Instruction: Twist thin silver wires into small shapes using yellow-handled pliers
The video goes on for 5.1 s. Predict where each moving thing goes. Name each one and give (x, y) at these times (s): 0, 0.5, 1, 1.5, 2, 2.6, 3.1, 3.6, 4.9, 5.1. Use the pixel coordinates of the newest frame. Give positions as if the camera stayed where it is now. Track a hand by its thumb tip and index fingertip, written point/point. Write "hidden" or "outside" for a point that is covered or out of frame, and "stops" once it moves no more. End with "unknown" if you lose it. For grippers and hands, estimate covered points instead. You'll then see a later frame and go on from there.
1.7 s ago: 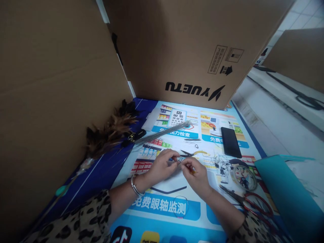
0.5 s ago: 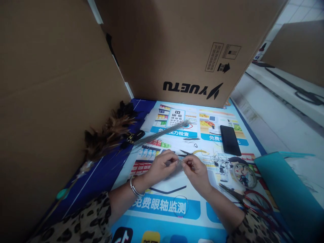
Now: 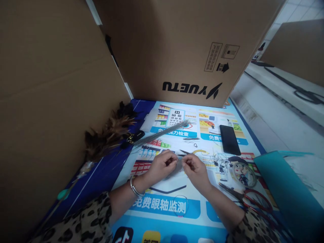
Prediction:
left hand: (175, 161)/(176, 163) (175, 159)/(175, 161) (173, 155)/(173, 155) (173, 155)/(172, 155) (173, 156)/(173, 157) (175, 161)/(177, 163) (176, 162)/(178, 164) (176, 162)/(177, 164) (177, 161)/(179, 161) (177, 161)/(179, 161)

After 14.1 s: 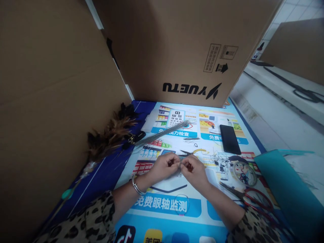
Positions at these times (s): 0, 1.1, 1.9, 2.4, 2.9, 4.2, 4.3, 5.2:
thin silver wire piece: (181, 163) (181, 162) (181, 161) (182, 161) (182, 156) (183, 142) stops
left hand: (178, 164)/(178, 165) (178, 163)/(178, 164) (178, 162)/(179, 163) (179, 164)/(180, 162) (178, 158)/(179, 156) (178, 138)/(182, 141) (179, 139)/(182, 141) (177, 139)/(178, 139)
right hand: (184, 165)/(183, 167) (185, 165)/(184, 166) (185, 164)/(185, 164) (185, 162)/(185, 164) (186, 159)/(186, 161) (189, 142)/(188, 142) stops

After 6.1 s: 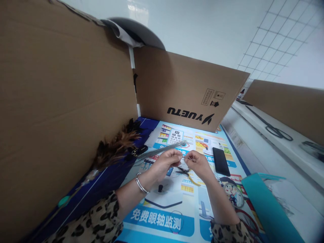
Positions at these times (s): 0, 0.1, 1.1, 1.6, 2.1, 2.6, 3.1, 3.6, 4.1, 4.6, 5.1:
left hand: (182, 157)/(182, 156) (182, 158)/(183, 157) (182, 157)/(180, 161) (182, 158)/(180, 161) (182, 158)/(180, 161) (183, 161)/(182, 164) stops
right hand: (186, 160)/(186, 160) (186, 160)/(186, 160) (188, 159)/(185, 159) (185, 171)/(181, 162) (191, 164)/(187, 159) (190, 161)/(187, 159) (190, 161)/(188, 158) (192, 163)/(189, 160) (191, 163)/(187, 161) (189, 158)/(183, 166) (190, 162)/(187, 160)

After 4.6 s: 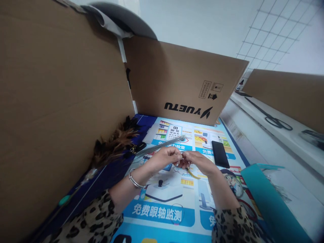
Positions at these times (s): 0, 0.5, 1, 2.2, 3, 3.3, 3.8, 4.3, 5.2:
right hand: (187, 152)/(182, 161) (188, 157)/(186, 154) (189, 158)/(187, 155) (190, 160)/(187, 158) (191, 160)/(187, 158) (191, 160)/(187, 157) (191, 159)/(188, 157) (192, 160)/(188, 159) (186, 166)/(186, 167)

